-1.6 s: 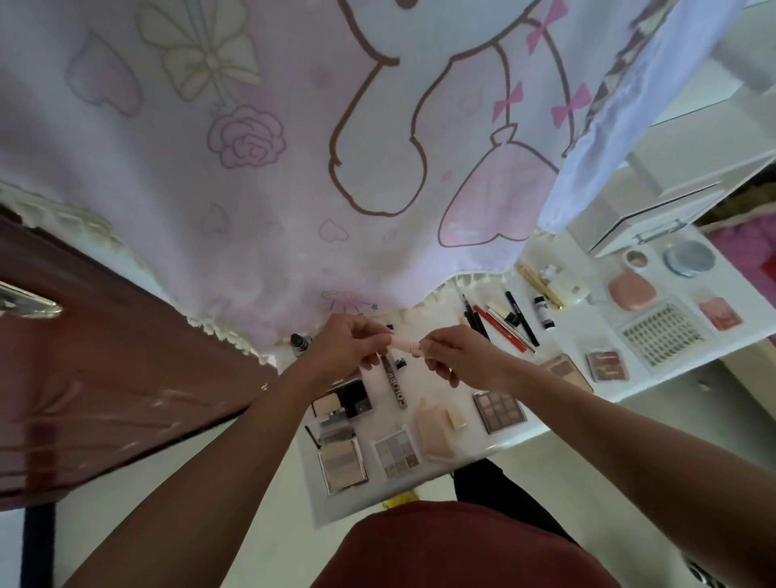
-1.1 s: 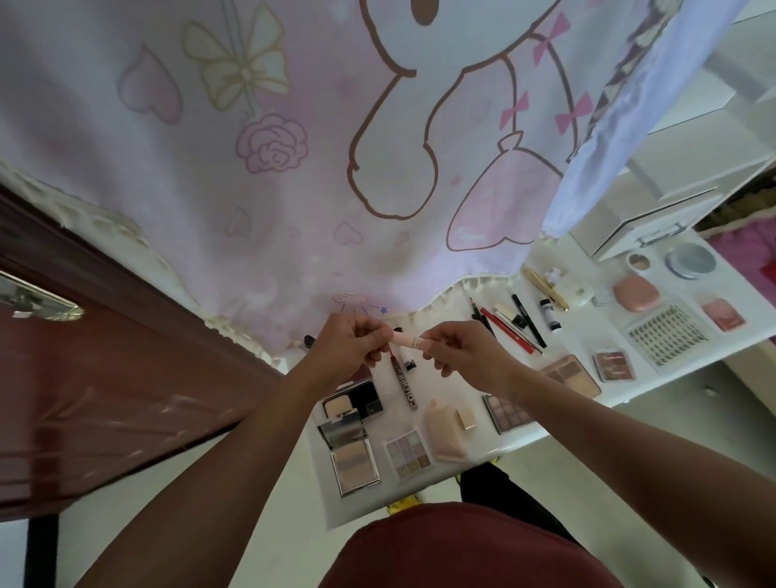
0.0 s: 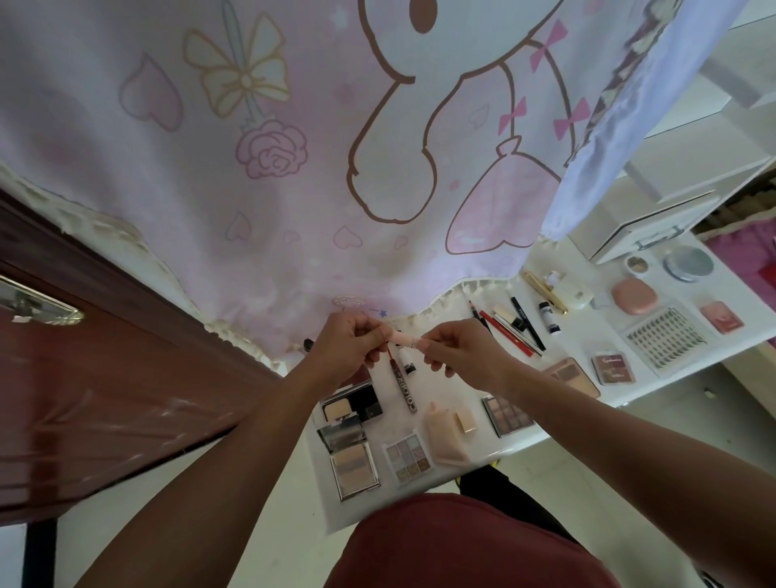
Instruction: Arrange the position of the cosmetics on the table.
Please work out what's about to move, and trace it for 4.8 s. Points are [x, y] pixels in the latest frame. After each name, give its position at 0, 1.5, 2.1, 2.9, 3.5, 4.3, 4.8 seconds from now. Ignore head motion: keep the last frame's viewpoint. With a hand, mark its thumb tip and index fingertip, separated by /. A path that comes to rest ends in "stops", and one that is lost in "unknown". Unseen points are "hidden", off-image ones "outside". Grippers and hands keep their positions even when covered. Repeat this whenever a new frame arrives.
pale pink cosmetic tube: [400, 338] [403, 344] [392, 334] [413, 373] [414, 375] [417, 382] [417, 382]
pink applicator cap with silver stem: hidden hidden [454, 350] [434, 353] [428, 355] [437, 372] [437, 372]
left hand: [388, 330]/[393, 333] [390, 338]/[395, 338] [386, 337]/[382, 331] [422, 384]/[415, 384] [426, 387]/[423, 390] [405, 386]/[403, 383] [414, 377]/[411, 376]
right hand: [417, 343]/[419, 353] [411, 354]/[427, 363] [462, 353]/[457, 352] [436, 365]/[441, 365] [430, 365]/[437, 365] [479, 348]/[483, 355] [477, 351]/[491, 347]

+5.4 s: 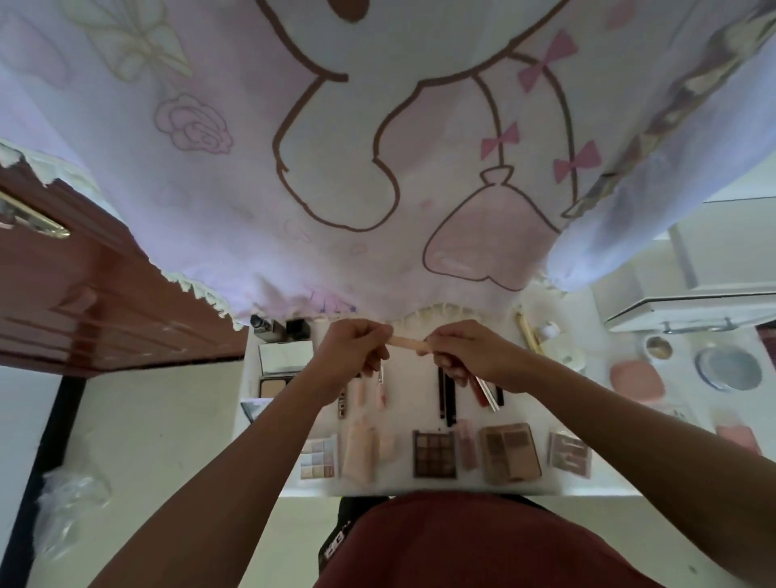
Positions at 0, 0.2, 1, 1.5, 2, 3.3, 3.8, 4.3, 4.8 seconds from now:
peach lip gloss tube: [407, 343] [425, 334] [422, 323] [420, 323] [422, 330] [417, 391] [394, 383] [389, 381] [388, 386]
peach lip gloss wand cap: hidden hidden hidden hidden hidden [423, 348] [393, 346] [388, 342] [389, 338]
left hand: [387, 329]/[392, 339] [403, 327]/[411, 333] [395, 312]/[403, 321] [393, 313]/[401, 320] [404, 340]/[403, 336] [421, 407]/[412, 401] [390, 395]/[388, 393] [386, 391]/[381, 391] [381, 383]/[372, 381]
right hand: [431, 342]/[421, 360] [442, 322]/[427, 353] [449, 318]/[445, 349] [449, 331]/[451, 341] [461, 307]/[452, 323] [420, 334]/[426, 326] [394, 339]/[399, 334] [389, 339]/[396, 337] [433, 357]/[448, 357]

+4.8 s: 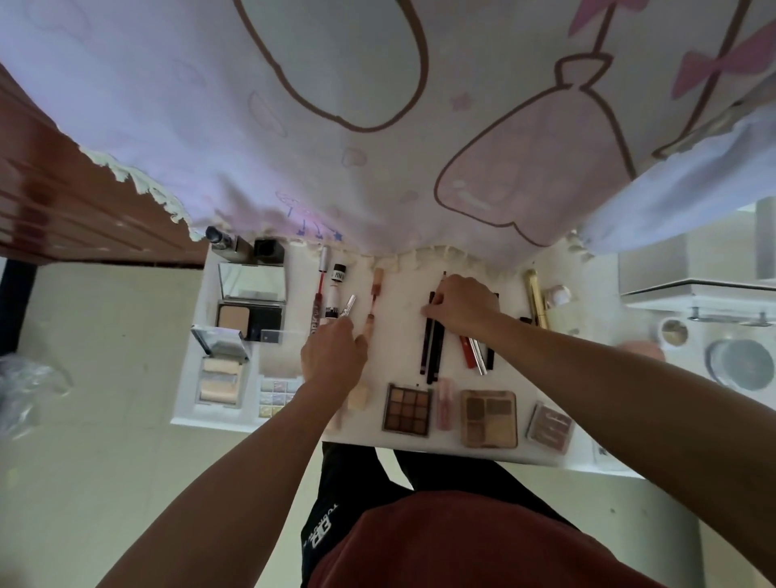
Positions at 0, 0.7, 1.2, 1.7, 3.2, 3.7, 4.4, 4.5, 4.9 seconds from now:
slim black eyeliner pen: [427, 336] [412, 306] [409, 283] [392, 300] [389, 330] [379, 329] stops
short black pen cap: hidden hidden hidden hidden [462, 284] [452, 299] [413, 296] [408, 299] [395, 295]
left hand: [360, 329]/[350, 325] [361, 325]/[357, 323] [367, 298]/[378, 305] [362, 281]/[361, 315] [370, 355]/[372, 355] [373, 359]/[370, 357] [371, 351]/[363, 353] stops
right hand: [423, 307]/[440, 309] [419, 281]/[422, 290] [437, 268]/[436, 274] [420, 298]/[411, 319] [457, 276]/[458, 282] [446, 307]/[447, 312] [398, 292]/[419, 304] [395, 298]/[415, 304] [387, 291]/[403, 303]

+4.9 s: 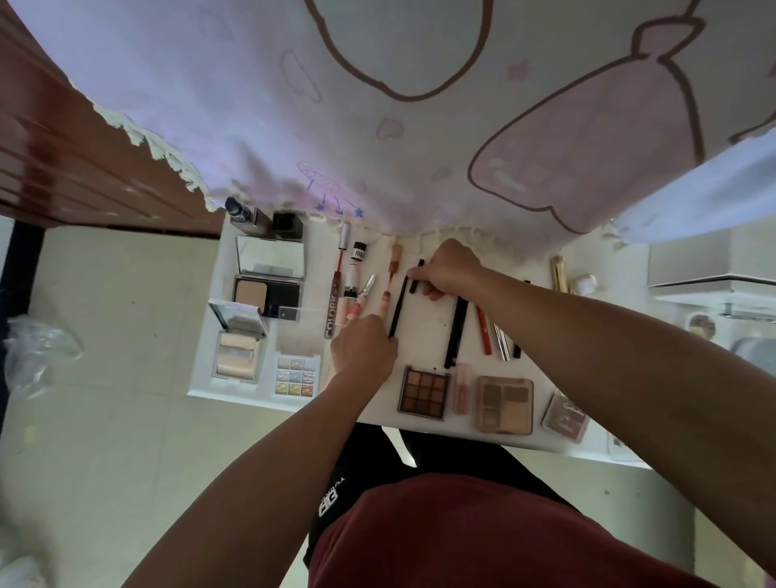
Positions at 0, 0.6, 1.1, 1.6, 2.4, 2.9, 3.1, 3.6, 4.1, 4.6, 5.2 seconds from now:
long black eyebrow pencil: [453, 326] [453, 326] [463, 312] [454, 329] [453, 312] [451, 314] [425, 311] [416, 312] [423, 312] stops
thin black fine-tip eyeliner: [461, 331] [461, 331] [461, 331] [461, 331] [461, 331] [461, 331] [461, 331] [461, 331] [461, 331] [461, 331] [490, 327]
left hand: [390, 332]/[379, 334] [395, 337]/[382, 339] [393, 340]/[382, 337] [396, 271]/[397, 285] [380, 254]/[381, 265] [361, 294]/[364, 297] [355, 313]/[358, 317] [352, 322]/[355, 321] [400, 322]/[399, 318] [383, 339]/[379, 335] [395, 327]/[393, 325]
right hand: [408, 272]/[424, 285] [455, 299]/[482, 301] [466, 291]/[479, 289] [441, 299]/[453, 314] [452, 306]/[439, 324] [440, 289]/[446, 295] [418, 290]/[432, 298] [410, 288]/[415, 296] [442, 318]/[445, 319] [440, 321]/[440, 323] [471, 310]/[486, 312]

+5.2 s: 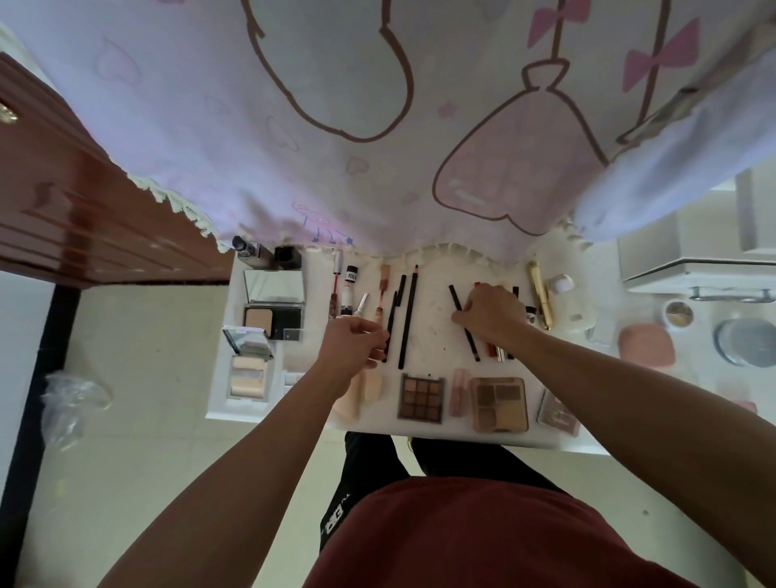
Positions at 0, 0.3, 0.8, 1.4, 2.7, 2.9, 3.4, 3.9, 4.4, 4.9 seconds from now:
thin black fine-tip eyeliner: [464, 324] [449, 311] [422, 304] [426, 307] [450, 306] [472, 315] [483, 348] [447, 334] [435, 330] [435, 330]
short black pen cap: hidden hidden hidden hidden [410, 289] [400, 297] [424, 298] [423, 285] stops
left hand: [384, 334]/[383, 334] [384, 300]/[385, 306] [390, 284]/[395, 289] [393, 280]/[400, 289] [394, 285]/[393, 294] [386, 292]/[383, 295] [426, 280]/[417, 284] [425, 261]/[419, 261] [380, 283]/[376, 287] [398, 335]/[386, 334]
right hand: [456, 316]/[471, 318] [436, 304]/[435, 315] [434, 308]/[421, 326] [437, 310]/[425, 328] [452, 309]/[453, 320] [471, 320]/[476, 335] [475, 341]/[482, 340] [447, 323]/[449, 328] [446, 315]/[450, 322] [474, 284]/[482, 289]

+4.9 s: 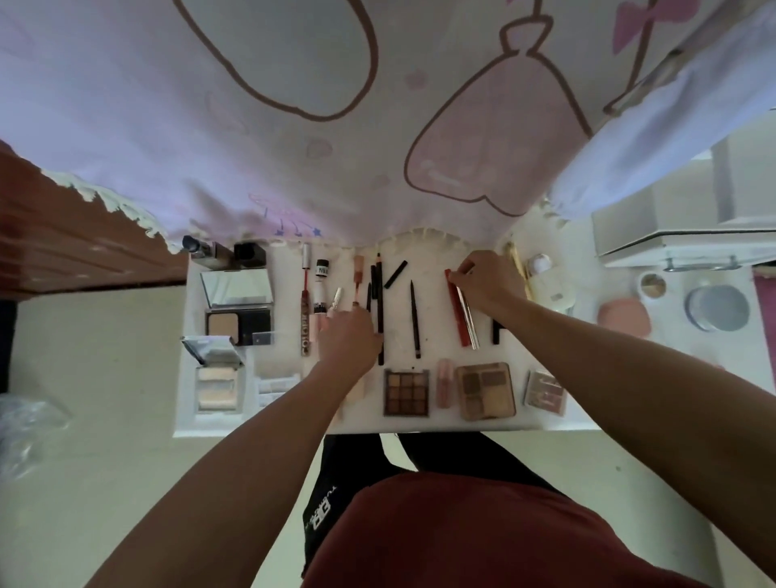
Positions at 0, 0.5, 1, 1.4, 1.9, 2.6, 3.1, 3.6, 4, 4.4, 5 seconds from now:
red eyeliner pen: [457, 308] [458, 305] [431, 275] [408, 302] [406, 315] [414, 302] [429, 304] [426, 323] stops
left hand: [378, 332]/[365, 331] [385, 328]/[372, 329] [401, 293]/[403, 306] [381, 296]/[382, 307] [377, 305]/[378, 317] [387, 312]/[390, 323] [411, 330]/[405, 334] [368, 348]/[362, 349] [359, 348]/[353, 350] [358, 348]/[354, 350] [367, 332]/[362, 334]
right hand: [453, 271]/[462, 276] [447, 269]/[461, 279] [443, 257]/[439, 265] [415, 301]/[421, 312] [414, 311]/[413, 315] [430, 299]/[431, 307] [432, 282]/[437, 295] [421, 302]/[439, 307] [452, 269]/[445, 267] [436, 266]/[432, 253] [453, 259]/[451, 256]

